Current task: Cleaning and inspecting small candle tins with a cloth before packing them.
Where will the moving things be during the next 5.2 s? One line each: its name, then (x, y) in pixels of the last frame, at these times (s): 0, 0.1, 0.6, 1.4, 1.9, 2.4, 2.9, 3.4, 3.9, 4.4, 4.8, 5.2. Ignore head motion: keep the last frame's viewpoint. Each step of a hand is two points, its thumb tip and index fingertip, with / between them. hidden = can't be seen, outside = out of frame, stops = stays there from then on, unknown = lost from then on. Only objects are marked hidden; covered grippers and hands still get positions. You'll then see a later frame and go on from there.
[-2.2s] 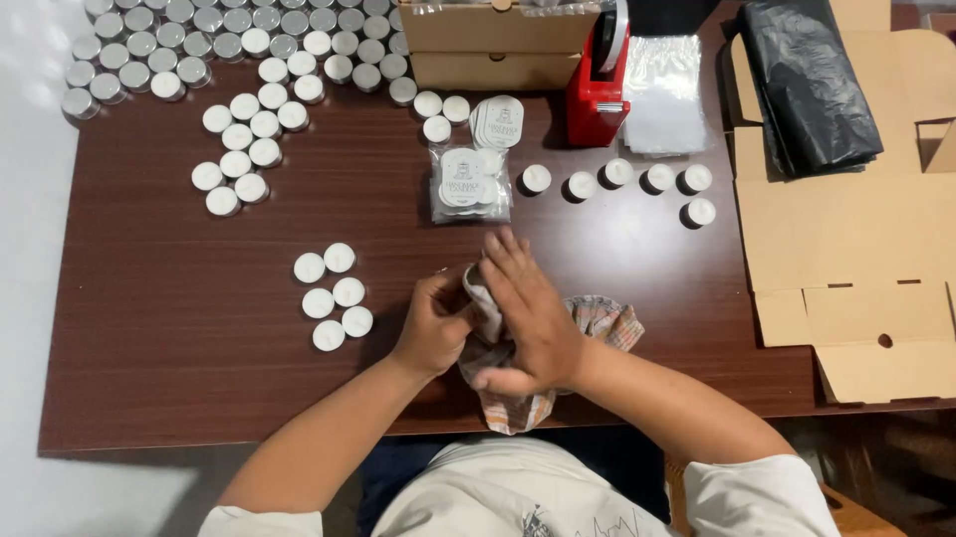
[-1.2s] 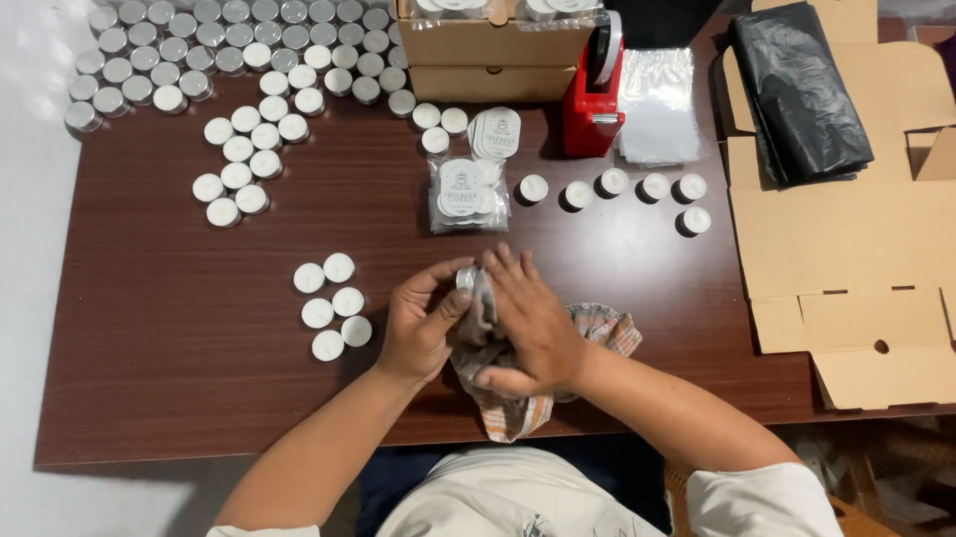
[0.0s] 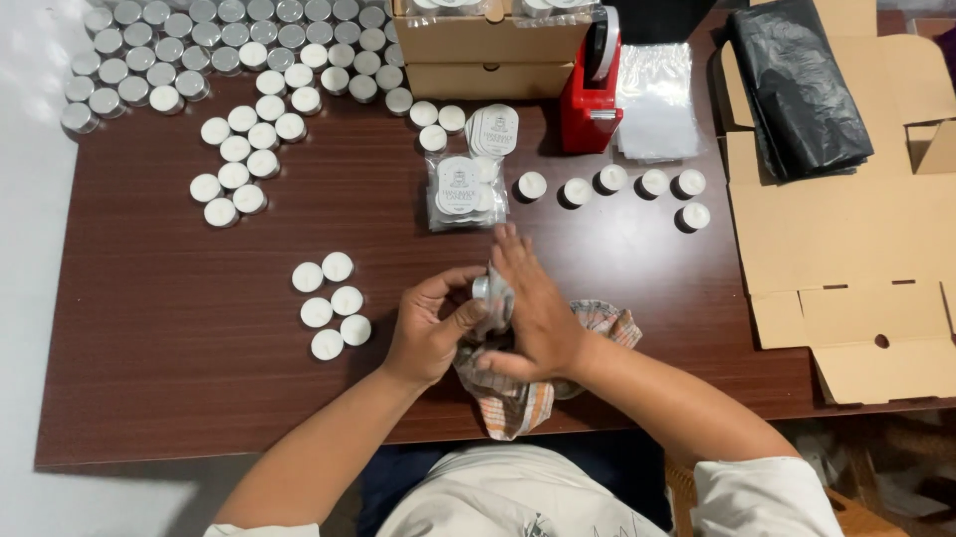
checked cloth: (520, 382) (520, 385) (518, 382) (523, 371) (523, 350) (519, 363) stops
left hand: (491, 300)/(490, 278) (501, 316)/(501, 304) (506, 310)/(502, 289) (477, 303)/(486, 281) (468, 293)/(486, 267) (507, 315)/(503, 281) (500, 315)/(494, 269) (493, 316)/(484, 273) (493, 313)/(486, 276) (496, 314)/(489, 277) (491, 310)/(484, 275) (492, 308)/(480, 270)
right hand: (476, 369)/(491, 250) (482, 385)/(491, 253) (479, 360)/(498, 233) (497, 324)/(480, 269) (568, 275)/(527, 254) (504, 308)/(488, 312) (510, 318)/(487, 318) (510, 306)/(499, 300) (506, 317)/(487, 322) (509, 308)/(488, 316) (511, 291)/(502, 288) (516, 277)/(507, 279)

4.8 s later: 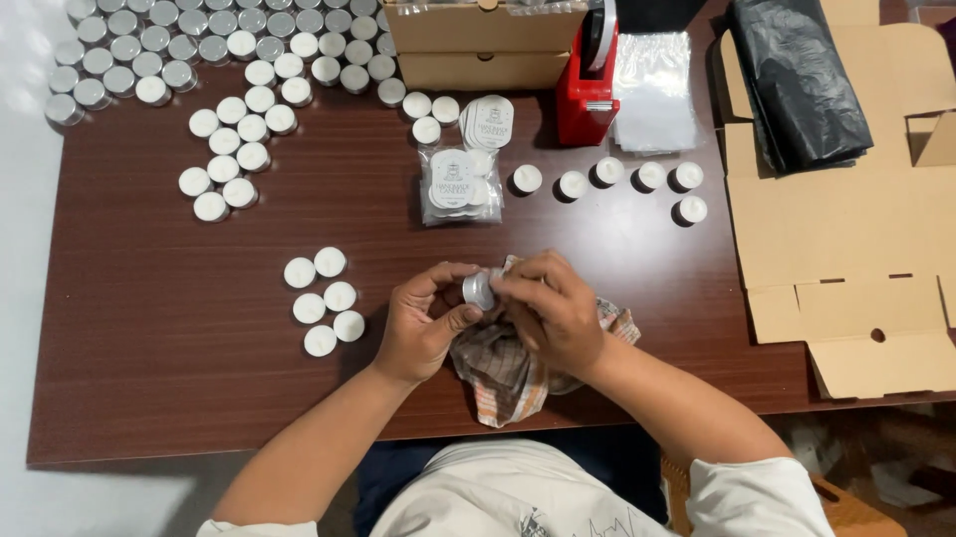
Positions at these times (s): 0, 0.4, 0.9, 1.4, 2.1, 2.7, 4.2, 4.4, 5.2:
left hand: (485, 306)/(478, 270) (486, 303)/(474, 265) (488, 306)/(475, 265) (489, 305)/(480, 266) (496, 307)/(491, 274) (495, 305)/(491, 268) (499, 306)/(498, 269) (483, 295)/(479, 256) (497, 306)/(494, 268)
right hand: (505, 286)/(495, 283) (510, 273)/(500, 274) (504, 277)/(491, 282) (503, 273)/(497, 271) (506, 281)/(494, 288) (498, 306)/(483, 313) (509, 297)/(484, 300) (503, 289)/(491, 295) (516, 270)/(501, 274)

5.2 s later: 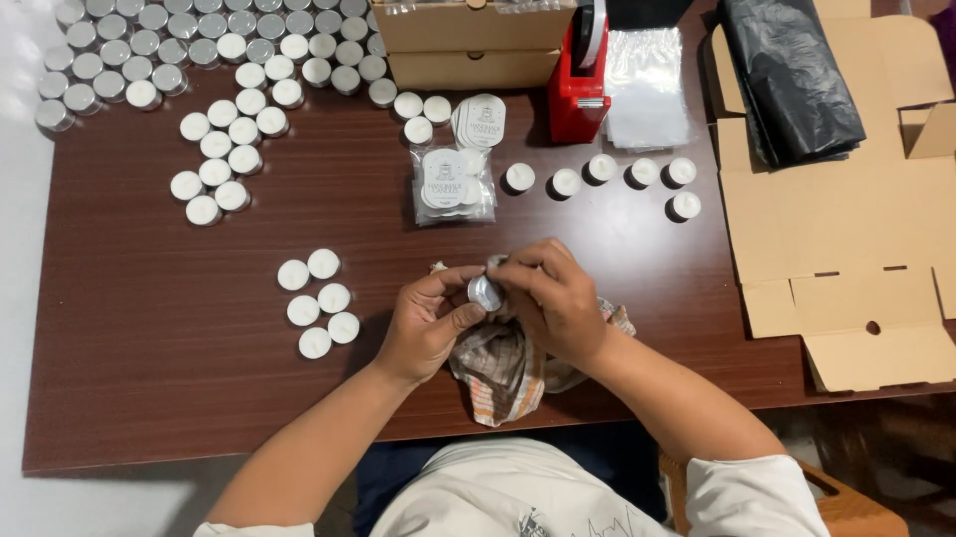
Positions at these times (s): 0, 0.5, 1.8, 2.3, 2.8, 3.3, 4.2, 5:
small silver candle tin: (484, 294) (476, 286) (478, 281) (475, 282) (472, 278) (478, 292) stops
left hand: (491, 306)/(487, 268) (485, 300)/(481, 264) (480, 303)/(479, 258) (477, 297)/(474, 263) (465, 283)/(472, 255) (476, 296)/(488, 268) (491, 302)/(489, 267) (484, 302)/(481, 266)
right hand: (508, 269)/(493, 274) (499, 275)/(489, 277) (487, 307)/(472, 314) (494, 292)/(477, 300) (497, 280)/(486, 274) (504, 284)/(494, 285) (509, 271)/(493, 270) (506, 268)/(499, 265)

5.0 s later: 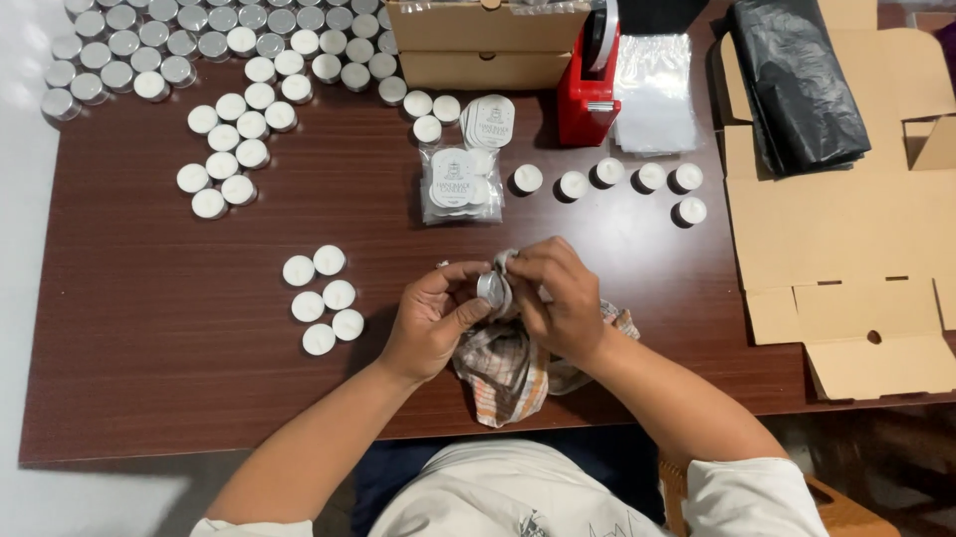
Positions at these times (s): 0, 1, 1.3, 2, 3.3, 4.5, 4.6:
checked cloth: (511, 358) (513, 362) (512, 367) (514, 365) (532, 334) (509, 335) (510, 336)
small silver candle tin: (490, 289) (488, 287) (487, 286) (489, 289) (648, 221) (648, 208) (648, 208)
left hand: (492, 302)/(490, 266) (488, 293)/(496, 262) (477, 290)/(490, 265) (478, 292)/(488, 264) (527, 343)/(528, 297) (334, 274)/(340, 246) (341, 272)/(343, 245)
right hand: (514, 269)/(507, 266) (507, 281)/(503, 277) (491, 304)/(485, 303) (498, 299)/(496, 300) (650, 231)/(657, 219) (517, 277)/(516, 282) (514, 277)/(513, 281)

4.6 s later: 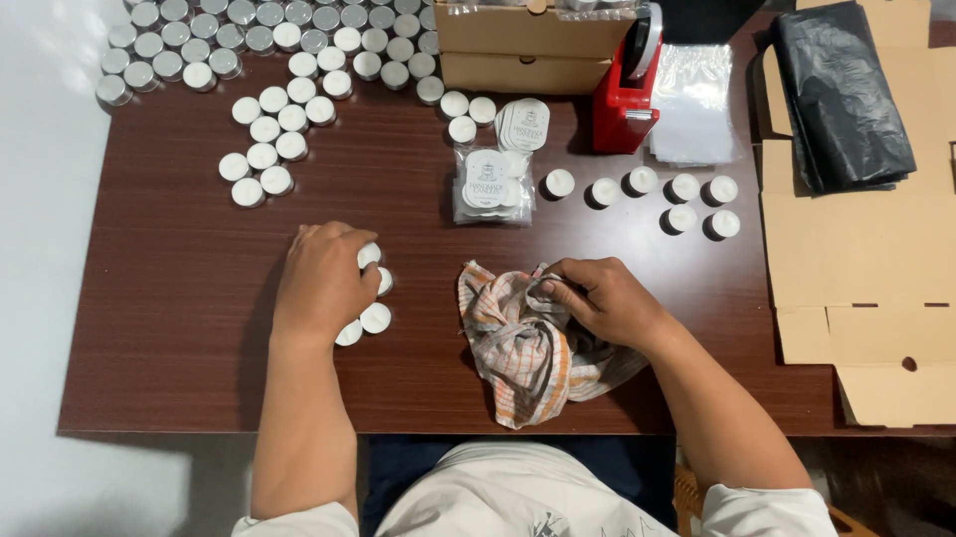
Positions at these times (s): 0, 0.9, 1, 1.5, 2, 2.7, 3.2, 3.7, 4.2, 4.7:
checked cloth: (535, 340) (538, 340) (539, 346) (539, 360) (542, 370) stops
small silver candle tin: (366, 257) (435, 250) (463, 260) (512, 292) hidden hidden hidden hidden hidden hidden
left hand: (371, 267)/(374, 241) (432, 243)/(434, 218) (447, 250)/(465, 234) (505, 277)/(533, 266) (510, 280)/(512, 270) (504, 291)/(491, 277) (509, 293)/(487, 277) (508, 292)/(490, 281) (512, 294)/(492, 280) (534, 315)/(510, 290)
right hand: (543, 282)/(541, 286) (573, 256)/(562, 269) (570, 259)/(559, 259) (540, 285)/(536, 270) (512, 303)/(504, 270) (511, 299)/(503, 266) (514, 297)/(503, 265) (512, 302)/(500, 277) (512, 303)/(499, 280) (505, 321)/(490, 280)

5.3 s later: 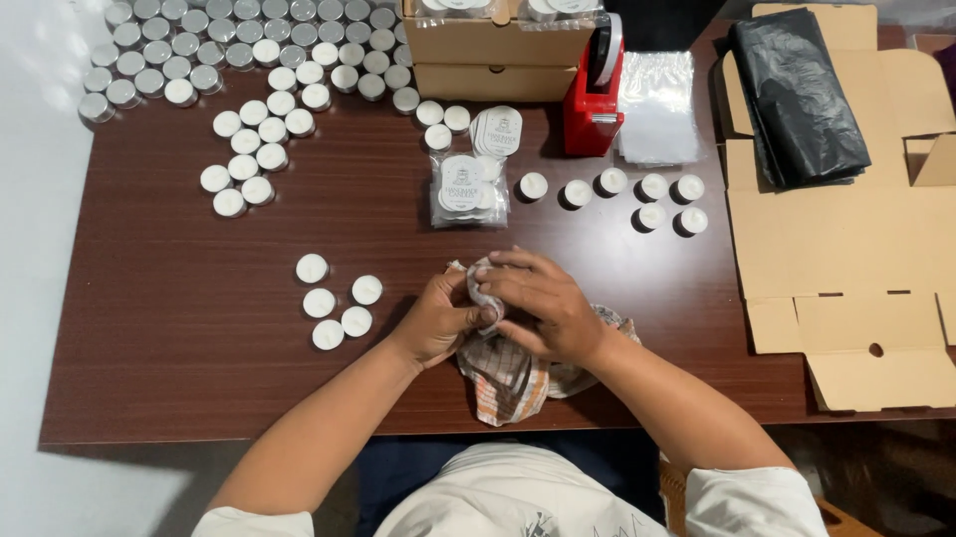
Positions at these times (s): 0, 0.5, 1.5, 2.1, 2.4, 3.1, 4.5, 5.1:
checked cloth: (520, 364) (518, 366) (521, 344) (522, 350) (523, 346) (519, 350) stops
left hand: (510, 312)/(498, 298) (497, 313)/(489, 287) (478, 287)/(497, 264) (495, 296)/(506, 277) (498, 301)/(507, 285) (496, 303)/(495, 294) (497, 297)/(498, 262) (492, 296)/(487, 256)
right hand: (486, 323)/(476, 286) (484, 324)/(470, 298) (542, 271)/(533, 259) (510, 299)/(503, 296) (512, 271)/(504, 268) (508, 277)/(497, 272) (495, 304)/(484, 300) (509, 275)/(501, 267)

